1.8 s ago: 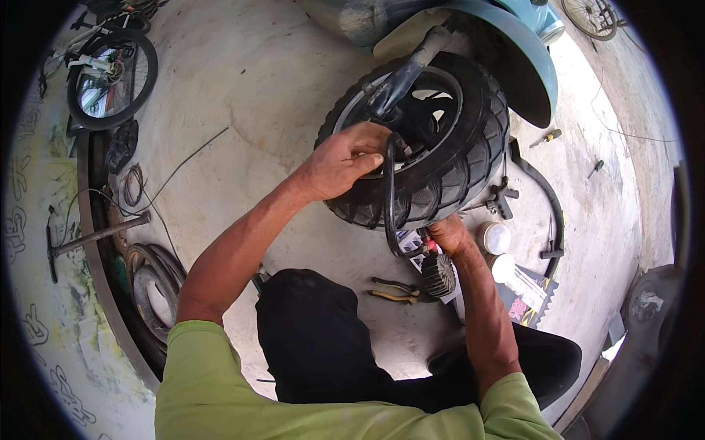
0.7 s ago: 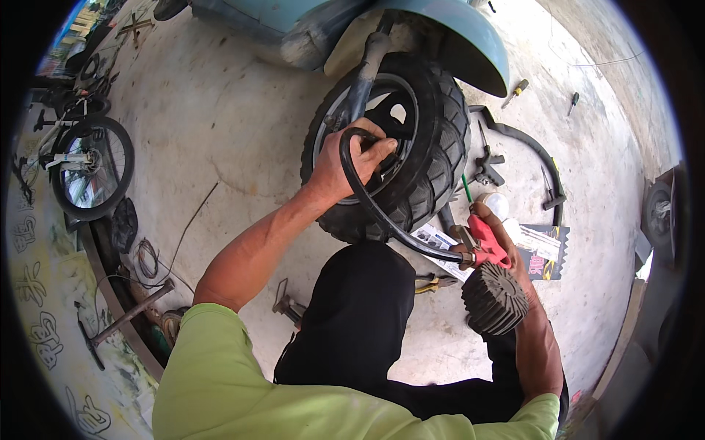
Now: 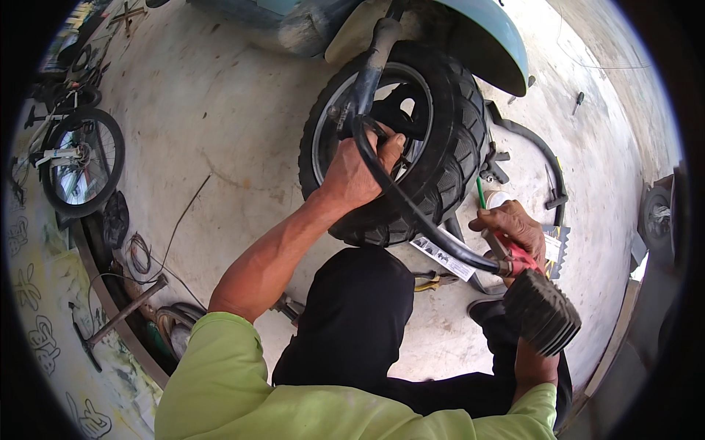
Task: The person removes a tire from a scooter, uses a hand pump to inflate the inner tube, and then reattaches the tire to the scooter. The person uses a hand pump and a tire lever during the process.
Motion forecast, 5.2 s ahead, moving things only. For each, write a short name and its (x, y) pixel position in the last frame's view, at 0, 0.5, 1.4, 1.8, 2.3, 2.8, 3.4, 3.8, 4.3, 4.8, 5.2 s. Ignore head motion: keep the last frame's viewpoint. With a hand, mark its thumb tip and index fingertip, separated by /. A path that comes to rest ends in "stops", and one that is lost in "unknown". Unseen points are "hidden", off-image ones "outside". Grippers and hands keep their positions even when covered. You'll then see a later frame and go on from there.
red tire inflator with pressure gauge and black hose: (520, 265) (506, 263) (513, 230) (517, 224) (498, 197) (496, 183) (493, 173) (488, 171) (494, 182) (532, 236) (500, 281)
left hand: (399, 139)/(391, 140) (397, 137)/(387, 142) (390, 140)/(384, 144) (396, 136)/(383, 143) (407, 136)/(380, 145) (403, 138)/(387, 138) (395, 147)/(385, 145) (388, 168)/(386, 156) (392, 161)/(388, 152) (389, 147)/(396, 152) (390, 150)/(396, 157)
right hand: (475, 256)/(476, 219) (466, 268)/(469, 244) (473, 233)/(465, 219) (482, 226)/(473, 208) (485, 206)/(446, 174) (490, 194)/(441, 158) (483, 191)/(439, 160) (491, 189)/(443, 167) (486, 198)/(448, 165) (495, 242)/(485, 213) (464, 290)/(462, 261)

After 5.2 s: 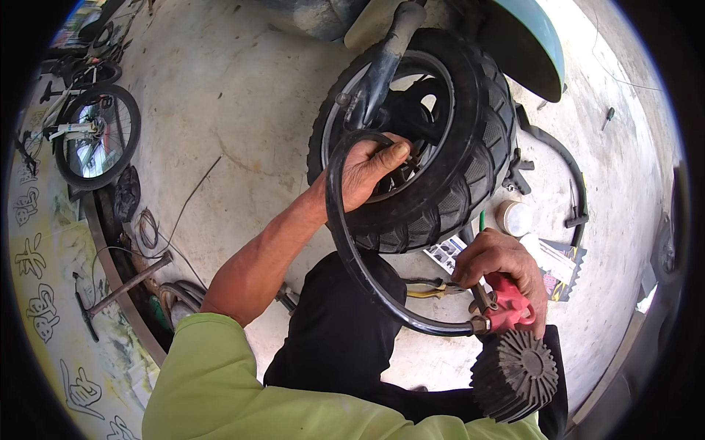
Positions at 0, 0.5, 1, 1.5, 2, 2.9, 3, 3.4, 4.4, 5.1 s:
red tire inflator with pressure gauge and black hose: (507, 312) (506, 278) (541, 231) (544, 239) (540, 202) (530, 206) (530, 207) (537, 234) (498, 225) (423, 147)
left hand: (405, 147)/(412, 155) (405, 144)/(407, 146) (410, 145)/(398, 140) (412, 148)/(401, 145) (419, 137)/(397, 143) (418, 131)/(402, 137) (419, 131)/(404, 137) (413, 161)/(415, 151) (419, 158)/(429, 148) (414, 156)/(424, 149)
right hand: (466, 317)/(469, 284) (464, 287)/(467, 257) (522, 241)/(501, 221) (525, 241)/(511, 221) (533, 189)/(513, 180) (515, 197)/(493, 181) (515, 197)/(494, 181) (517, 218)/(506, 196) (446, 168)/(438, 135) (439, 148)/(425, 134)

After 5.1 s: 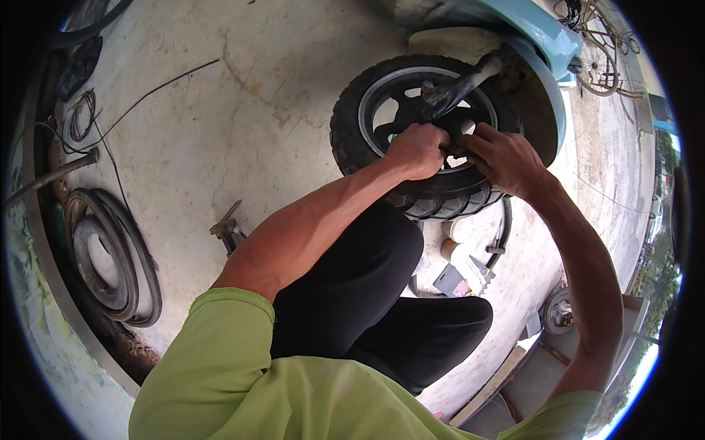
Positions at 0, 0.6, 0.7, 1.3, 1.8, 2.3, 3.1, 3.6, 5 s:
red tire inflator with pressure gauge and black hose: (454, 151) (487, 218) (477, 226) (438, 230) (458, 227) (408, 218) (425, 210) (440, 215) (435, 215)
left hand: (439, 153)/(445, 151) (438, 150)/(444, 150) (436, 150)/(443, 150) (451, 157)/(446, 149) (449, 151)/(439, 144) (443, 151)/(434, 143) (436, 144)/(426, 134) stops
right hand: (472, 159)/(468, 145) (461, 151)/(465, 148) (459, 149)/(465, 147) (453, 144)/(460, 144) (512, 152)/(506, 147) (385, 203)/(392, 198) (402, 192)/(402, 193) (415, 199)/(410, 204) (410, 196)/(408, 201)

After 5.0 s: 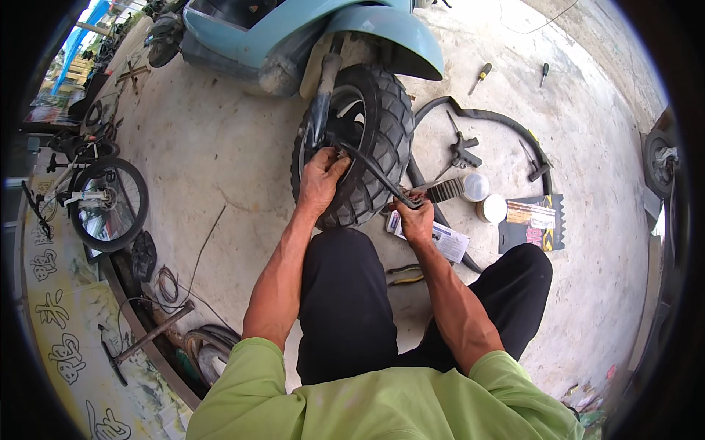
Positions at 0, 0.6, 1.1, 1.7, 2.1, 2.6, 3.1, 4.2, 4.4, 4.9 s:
red tire inflator with pressure gauge and black hose: (419, 197) (430, 193) (446, 151) (432, 145) (439, 141) (447, 148) (455, 128) (456, 144) stops
left hand: (347, 160)/(341, 154) (343, 152)/(342, 146) (341, 144)/(338, 144) (349, 146)/(339, 146) (342, 150)/(331, 149) (315, 178)/(307, 171) (329, 163)/(324, 161) (325, 143)/(325, 145) (326, 140)/(327, 147) (341, 134)/(337, 146)
right hand: (395, 199)/(400, 202) (407, 192)/(416, 195) (418, 157)/(424, 169) (419, 153)/(412, 152) (434, 143)/(420, 141) (422, 164)/(436, 155) (426, 147)/(426, 139) (423, 156)/(424, 156) (420, 160)/(420, 150) (429, 145)/(428, 146)

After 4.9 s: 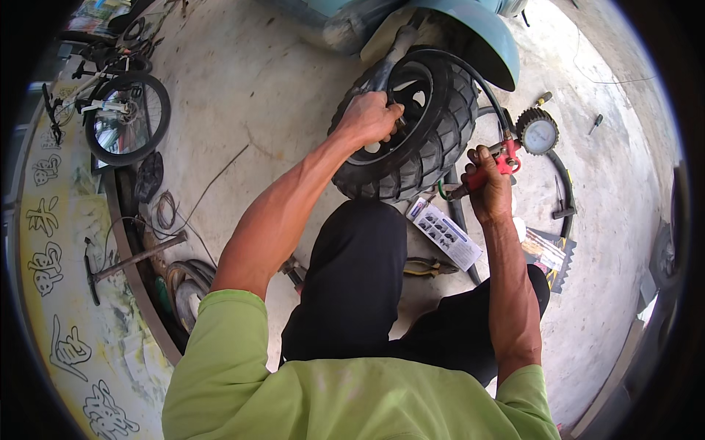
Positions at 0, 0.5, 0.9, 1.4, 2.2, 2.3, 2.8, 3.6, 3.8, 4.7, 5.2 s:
red tire inflator with pressure gauge and black hose: (506, 159) (493, 160) (499, 159) (497, 158) (497, 153) (498, 152) (488, 161) (449, 206) (434, 214) (424, 216) (420, 212)
right hand: (483, 150)/(480, 150) (472, 150)/(470, 150) (474, 149)/(475, 150) (474, 148)/(471, 151) (470, 145)/(472, 151) (472, 146)/(475, 152) (465, 156)/(461, 155) (432, 221)/(433, 200) (422, 220)/(426, 202) (410, 222)/(406, 195) (405, 216)/(406, 195)

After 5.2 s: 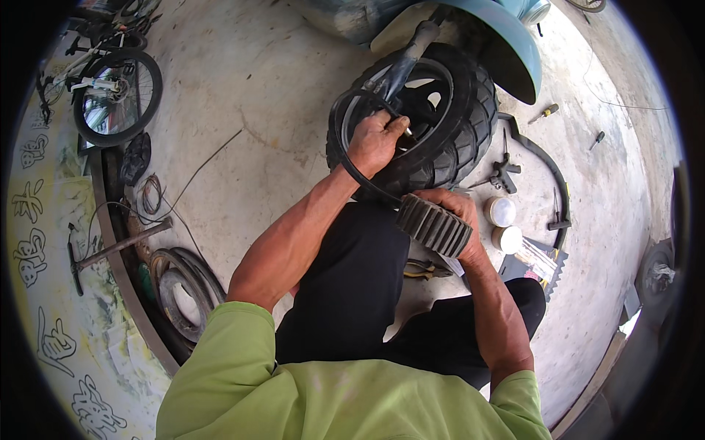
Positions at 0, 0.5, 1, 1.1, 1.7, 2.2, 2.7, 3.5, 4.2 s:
red tire inflator with pressure gauge and black hose: (425, 219) (424, 220) (425, 215) (426, 214) (399, 215) (385, 207) (384, 207) (379, 207) (378, 209)
left hand: (406, 119)/(401, 123) (409, 122)/(403, 125) (409, 121)/(402, 124) (408, 122)/(402, 124) (392, 121)/(391, 125) (385, 116)/(387, 119) stops
right hand: (412, 225)/(414, 202) (410, 225)/(413, 203) (414, 222)/(419, 202) (414, 220)/(421, 204) (403, 216)/(414, 207) (401, 218)/(408, 205) stops

